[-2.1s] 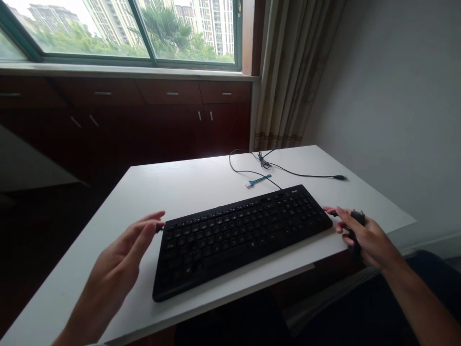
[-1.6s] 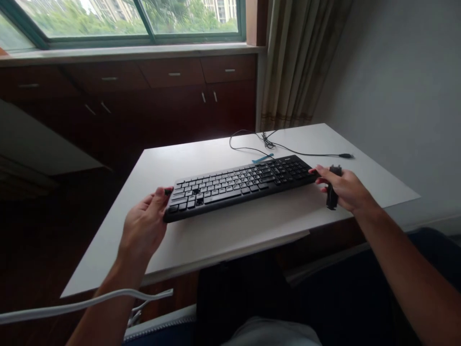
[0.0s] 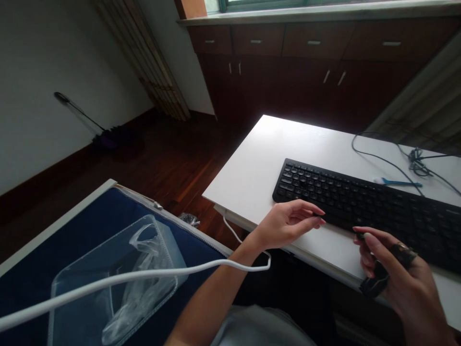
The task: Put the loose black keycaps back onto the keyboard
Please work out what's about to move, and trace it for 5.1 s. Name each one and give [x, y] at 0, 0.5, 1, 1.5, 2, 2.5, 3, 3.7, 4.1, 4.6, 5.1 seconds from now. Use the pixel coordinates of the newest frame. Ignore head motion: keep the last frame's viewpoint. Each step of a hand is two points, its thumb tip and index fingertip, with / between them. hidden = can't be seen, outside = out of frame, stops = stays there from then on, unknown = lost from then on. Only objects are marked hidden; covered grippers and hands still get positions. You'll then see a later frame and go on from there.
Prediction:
small black keycap: [318, 215] [313, 213] [315, 218] [315, 219] [314, 218] [318, 222] [344, 155] [356, 161] [356, 165] [356, 171] [355, 175]
small black keycap: [359, 236] [357, 234] [358, 230] [356, 230] [356, 231] [359, 230] [363, 229] [412, 212] [391, 182] [392, 186] [421, 187]
black handheld device: [388, 269] [387, 267] [390, 266] [390, 267] [390, 268] [394, 267] [399, 262] outside [424, 187] [421, 193] outside
left hand: [320, 224]/[322, 216] [318, 221]/[316, 211] [319, 228]/[318, 217] [319, 228]/[318, 217] [318, 228]/[318, 217] [317, 227]/[320, 220] [345, 166]/[345, 155] [355, 163]/[361, 161] [354, 176]/[361, 177] [355, 176]/[359, 176] [354, 177]/[357, 176]
right hand: [366, 239]/[357, 230] [368, 236]/[353, 229] [368, 236]/[351, 226] [368, 236]/[351, 225] [369, 237]/[350, 225] [370, 237]/[350, 223] [374, 238]/[354, 223] [423, 219]/[408, 210] [397, 189]/[389, 183] [398, 192]/[388, 184] [430, 195]/[418, 185]

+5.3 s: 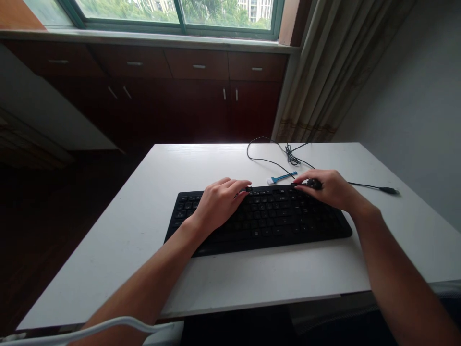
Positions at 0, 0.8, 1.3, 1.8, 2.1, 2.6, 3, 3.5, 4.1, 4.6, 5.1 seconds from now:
right hand: [300, 188]/[294, 183] [306, 189]/[301, 185] [303, 191]/[299, 187] [303, 192]/[299, 188] [302, 191]/[299, 188] [303, 192]/[299, 189] [302, 191]/[299, 188] [302, 191]/[298, 189] stops

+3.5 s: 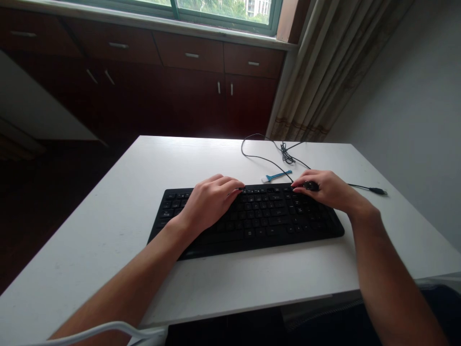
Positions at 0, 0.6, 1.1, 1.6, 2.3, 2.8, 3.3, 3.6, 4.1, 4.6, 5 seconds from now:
small black keycap: [241, 188] hidden hidden hidden hidden [244, 189] [255, 191] [255, 193] hidden hidden hidden
black handheld device: [311, 185] [303, 187] [310, 185] [304, 187] [311, 180] [318, 174] [281, 196] [296, 186] [290, 189] [289, 190] [294, 188]
left hand: [241, 191]/[245, 188] [240, 191]/[244, 189] [240, 191]/[245, 188] [239, 191]/[244, 188] [240, 191]/[244, 188] [243, 191]/[247, 188] [254, 195]/[248, 195] [253, 199]/[254, 193] [251, 200]/[255, 200] stops
right hand: [297, 190]/[292, 188] [300, 191]/[292, 191] [297, 191]/[292, 189] [301, 191]/[294, 191] [306, 147]/[321, 174] [305, 150]/[313, 175] [266, 195]/[255, 189] [277, 189]/[269, 185] [276, 192]/[270, 189] [276, 192]/[269, 189] [278, 193]/[271, 184]

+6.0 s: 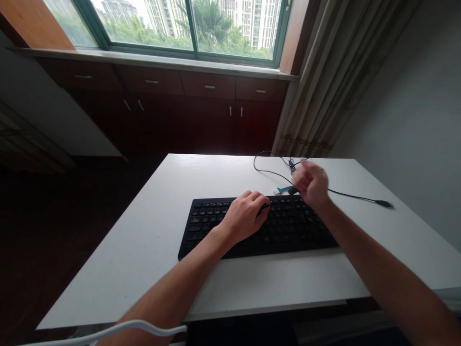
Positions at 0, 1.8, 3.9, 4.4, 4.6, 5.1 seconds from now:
black keyboard: [262, 225] [261, 214] [256, 214] [247, 177] [261, 197] [267, 204]
black handheld device: [295, 189] [376, 224] [367, 231] [352, 190] [346, 203] [324, 184]
right hand: [303, 157]/[312, 178] [351, 211]/[348, 216] [343, 213]/[336, 210] [329, 174]/[326, 176] [324, 194]/[325, 195] [305, 186]/[311, 183]

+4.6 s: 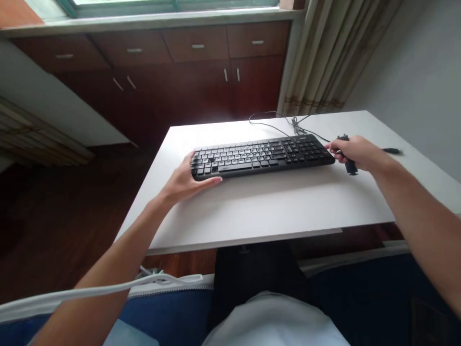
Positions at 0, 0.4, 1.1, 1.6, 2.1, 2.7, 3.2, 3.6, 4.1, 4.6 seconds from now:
black keyboard: [262, 157] [268, 161] [268, 157] [268, 157] [268, 157] [268, 157] [273, 164] [271, 168] [274, 185] [274, 185]
small black keycap: hidden hidden hidden hidden [245, 163] [239, 158] [199, 144] [196, 151] [191, 164] [210, 195]
black handheld device: [348, 155] [324, 135] [271, 156] [267, 162] [261, 170] [262, 171] [336, 139] [341, 150] [353, 160] hidden
left hand: [218, 179]/[196, 149] [222, 178]/[205, 146] [244, 174]/[243, 156] [242, 166]/[242, 156] [244, 169]/[244, 162] [237, 163]/[238, 154] [199, 144]/[197, 140] [194, 152]/[194, 148] [190, 166]/[189, 159] [205, 201]/[211, 192]
right hand: [326, 149]/[327, 149] [305, 139]/[312, 137] [259, 157]/[256, 152] [252, 165]/[247, 159] [252, 170]/[247, 158] [252, 170]/[246, 161] [318, 134]/[329, 146] [325, 146]/[329, 157] [330, 160]/[342, 155] [225, 208]/[212, 195]

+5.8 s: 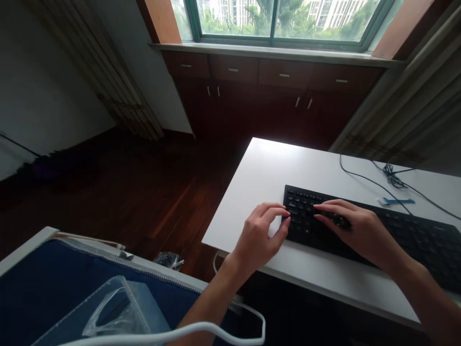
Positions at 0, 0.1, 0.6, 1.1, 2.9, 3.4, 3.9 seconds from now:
black keyboard: [377, 235] [377, 235] [377, 235] [377, 235] [344, 199] [316, 172] [354, 192]
black handheld device: [340, 221] [339, 221] [331, 230] hidden outside [397, 190] [449, 217]
left hand: [289, 223]/[291, 215] [285, 221]/[288, 213] [288, 225]/[290, 219] [286, 223]/[289, 216] [263, 166]/[253, 157] unknown
right hand: [322, 219]/[315, 208] [320, 220]/[314, 208] [323, 225]/[311, 219] [349, 178]/[369, 211] [460, 233]/[444, 226] [384, 178]/[386, 196] [429, 208]/[429, 216]

